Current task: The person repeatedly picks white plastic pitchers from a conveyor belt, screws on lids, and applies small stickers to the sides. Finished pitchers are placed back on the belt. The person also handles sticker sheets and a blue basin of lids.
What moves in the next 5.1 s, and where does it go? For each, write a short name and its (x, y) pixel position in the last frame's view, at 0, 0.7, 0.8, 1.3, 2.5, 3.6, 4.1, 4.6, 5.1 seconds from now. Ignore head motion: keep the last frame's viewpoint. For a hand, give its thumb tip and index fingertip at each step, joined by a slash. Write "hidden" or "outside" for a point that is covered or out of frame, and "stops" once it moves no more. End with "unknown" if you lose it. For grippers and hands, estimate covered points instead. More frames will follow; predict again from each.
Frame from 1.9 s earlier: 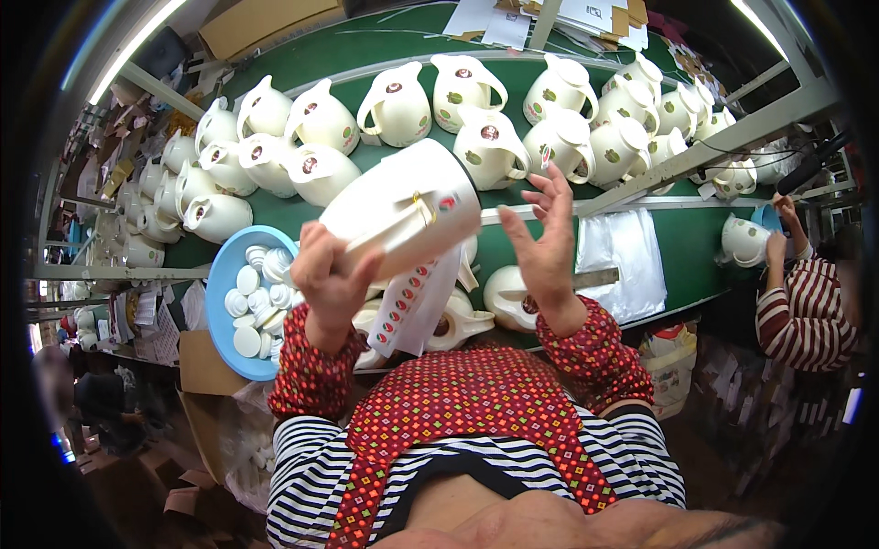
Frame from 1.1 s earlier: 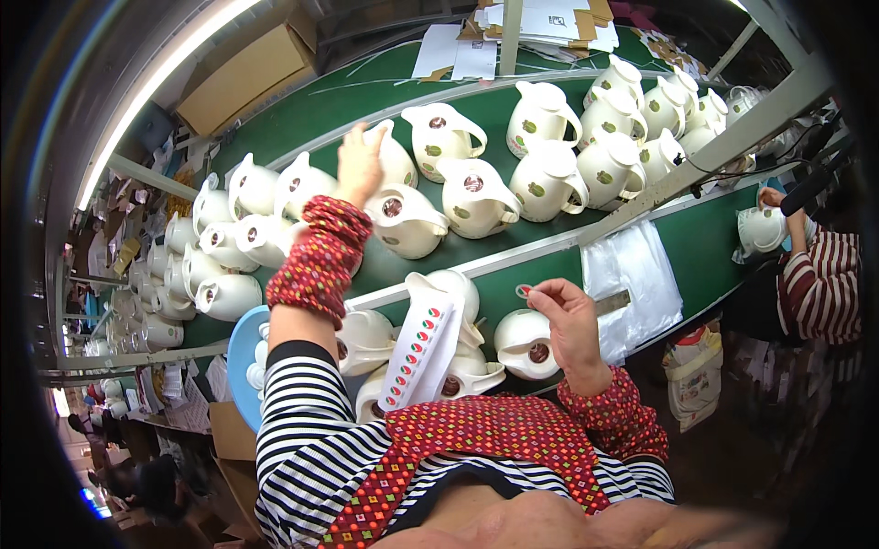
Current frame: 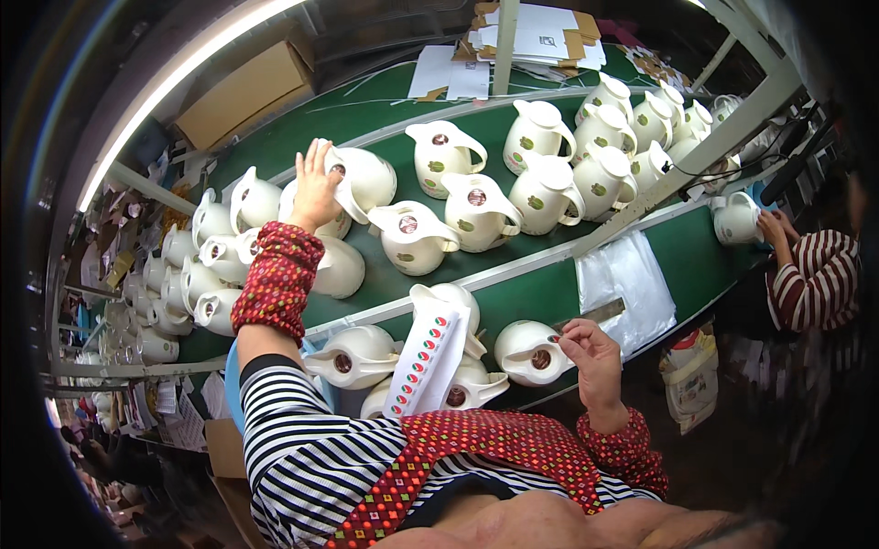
white plastic pitcher: (360, 183) (379, 321) (381, 327) (394, 343) (359, 284) (385, 175) stops
white plastic pitcher: (444, 156) (444, 156) (444, 156) (444, 156) (444, 156) (444, 155) (448, 124) (430, 100) (444, 107)
small red and green sticker: (555, 339) (477, 334) (473, 360) (462, 352) (433, 282) hidden hidden hidden hidden
left hand: (337, 195)/(337, 181) (313, 346)/(328, 313) (317, 359)/(330, 324) (332, 386)/(315, 333) (290, 318)/(292, 278) (404, 241)/(395, 202) (397, 323)/(381, 291) (406, 338)/(385, 306) (381, 387)/(362, 370)
right hand: (560, 342)/(562, 335) (489, 338)/(488, 331) (485, 362)/(486, 353) (469, 357)/(479, 348) (478, 274)/(472, 252) (457, 147)/(466, 140) (455, 97)/(471, 106) (442, 88)/(454, 92) (467, 104)/(473, 96)

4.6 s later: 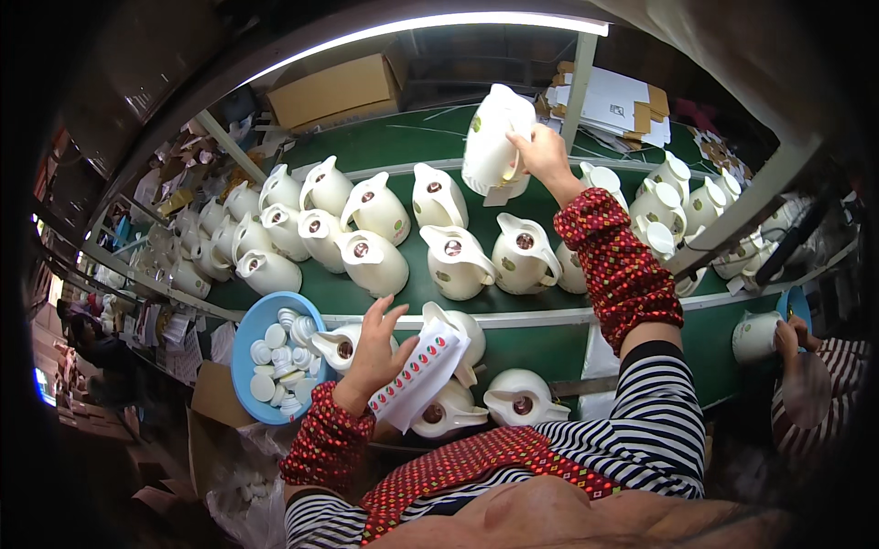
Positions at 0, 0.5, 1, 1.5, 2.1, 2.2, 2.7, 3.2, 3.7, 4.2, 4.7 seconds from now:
white plastic pitcher: (497, 141) (512, 151) (535, 183) (536, 190) stops
white screw lid: hidden hidden hidden hidden (299, 360) (286, 358) (333, 296) (481, 233) (492, 237) (492, 237) hidden
white screw lid: hidden hidden hidden hidden hidden hidden (311, 289) (387, 225) (462, 169) (467, 174) (471, 174)
white screw lid: hidden hidden hidden hidden hidden (325, 358) (426, 265) (499, 199) (545, 158) (545, 165) (549, 167)
white screw lid: hidden hidden hidden hidden (334, 330) (326, 331) (408, 229) (557, 226) (567, 232) stops
left hand: (418, 342)/(409, 308) (380, 378)/(369, 358) (307, 394)/(290, 385) (333, 365)/(300, 353) (305, 364)/(295, 349) (293, 363)/(283, 344) (339, 314)/(330, 279) (487, 259)/(510, 231) (473, 167)/(469, 153) (477, 176)/(466, 160) (550, 221)/(535, 202)
right hand: (509, 133)/(520, 139) (532, 153)/(540, 147) (546, 174)/(556, 166) (315, 338)/(294, 329) (332, 344)/(337, 332) (329, 343)/(335, 333) (435, 250)/(414, 218) (570, 242)/(550, 227) (548, 144)/(549, 141) (556, 184)/(539, 155) (549, 182)/(543, 149)

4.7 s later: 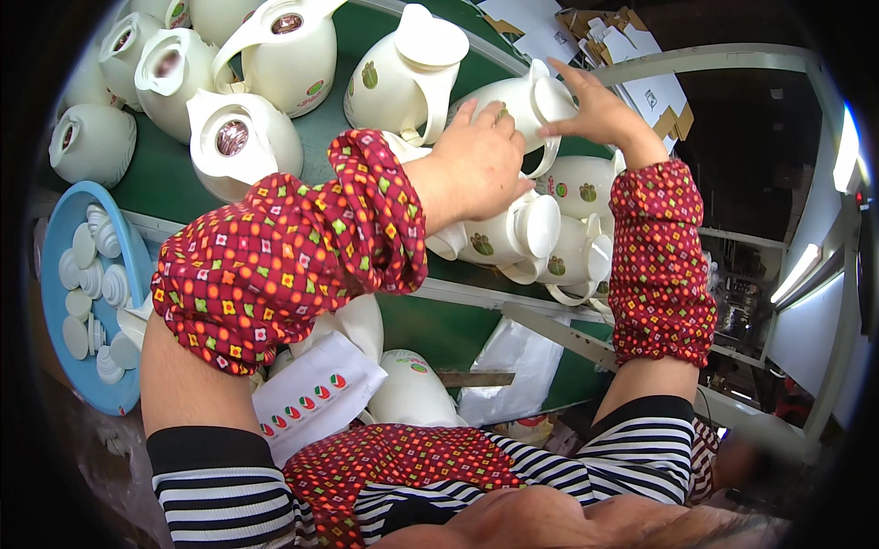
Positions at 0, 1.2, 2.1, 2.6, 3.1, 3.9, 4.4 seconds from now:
white screw lid: (554, 100) (564, 106) (571, 119) stops
left hand: (519, 185)/(508, 138) (496, 239)/(524, 176) (501, 236)/(519, 178) (504, 236)/(519, 180) (502, 235)/(529, 171) stops
right hand: (539, 118)/(555, 70) (542, 112)/(584, 126) (530, 245)/(566, 192) (537, 257)/(555, 198) (555, 246)/(537, 205) (540, 250)/(576, 199) (538, 256)/(560, 198)

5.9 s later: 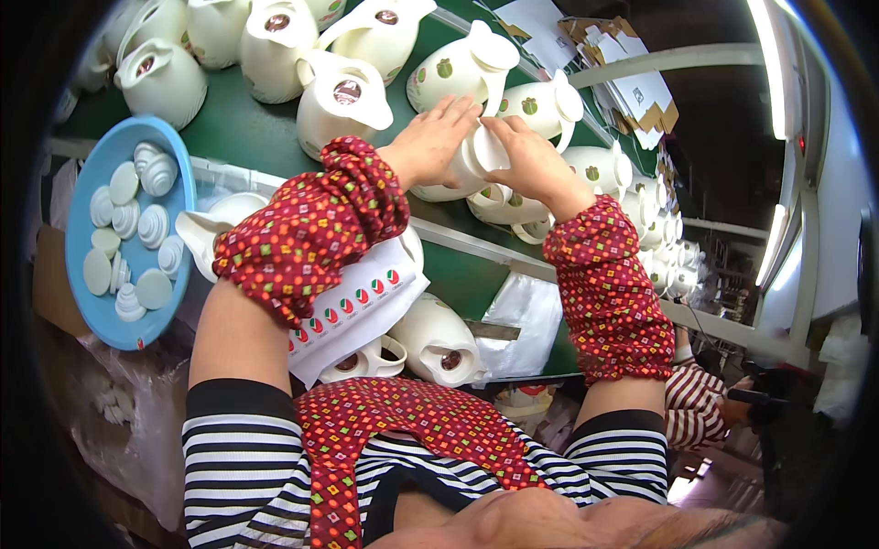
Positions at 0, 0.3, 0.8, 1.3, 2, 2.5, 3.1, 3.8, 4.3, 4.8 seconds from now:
left hand: (448, 179)/(475, 106) (451, 178)/(476, 108) (453, 179)/(480, 106) (452, 180)/(479, 110) (453, 183)/(477, 111) (499, 138)/(495, 87) (505, 147)/(486, 96) (507, 151)/(497, 113) (508, 154)/(497, 119) (509, 155)/(492, 130)
right hand: (489, 175)/(482, 122) (501, 176)/(496, 116) (483, 175)/(495, 122) (476, 171)/(490, 129) (466, 155)/(499, 133) (478, 64)/(513, 48) (507, 74)/(509, 32) (509, 85)/(502, 48) (490, 79)/(502, 43) (488, 82)/(504, 47)

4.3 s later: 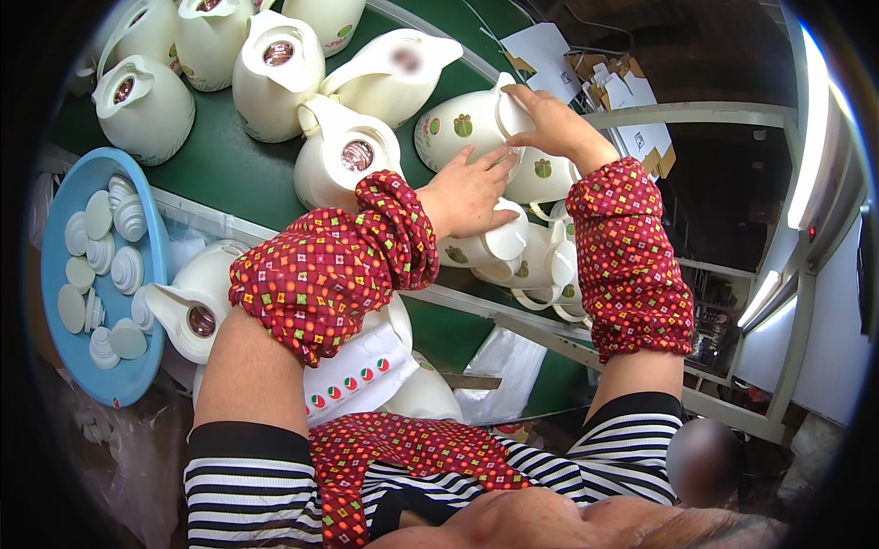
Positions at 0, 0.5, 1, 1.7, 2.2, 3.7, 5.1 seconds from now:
white screw lid: hidden hidden hidden (131, 212) (141, 184) (116, 297) (458, 61)
white screw lid: hidden hidden hidden hidden hidden (135, 332) (397, 160)
white screw lid: hidden hidden hidden hidden (149, 255) (79, 365) outside
left hand: (509, 217)/(500, 173) (510, 218)/(493, 185) (516, 219)/(517, 172) (132, 280)/(108, 252) (161, 269)/(142, 237) (63, 361)/(82, 360) (362, 14)/outside
right hand: (499, 130)/(515, 88) (495, 133)/(517, 91) (495, 99)/(531, 108) (196, 255)/(192, 187) (153, 221)/(134, 193) (112, 318)/(129, 273) (423, 57)/(473, 62)

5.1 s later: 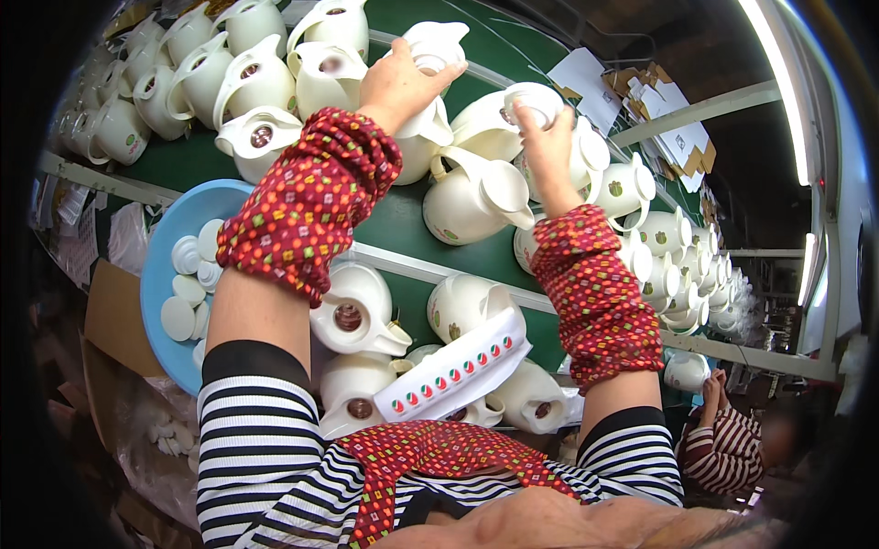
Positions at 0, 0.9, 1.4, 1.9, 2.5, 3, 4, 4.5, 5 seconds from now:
white screw lid: (504, 185) (504, 185) (504, 185) (504, 185) (504, 185) (507, 191) (513, 194) (510, 192) (525, 198)
white screw lid: (434, 55) (449, 35) (446, 36) (446, 36) (446, 36) (446, 36) (446, 36) (446, 36) hidden
left hand: (454, 74)/(398, 58) (446, 44)/(448, 14) (483, 143)/(479, 104) (486, 169)/(486, 135) (483, 167)/(484, 138) (468, 226)/(483, 165) (459, 220)/(486, 166) (457, 223)/(478, 166) (434, 155)/(413, 78)
right hand: (506, 106)/(539, 103) (508, 122)/(514, 88) (531, 138)/(512, 89) (523, 134)/(513, 88) (499, 109)/(544, 106) (523, 213)/(499, 177) (520, 221)/(516, 172) (488, 186)/(531, 157) (451, 133)/(442, 91)

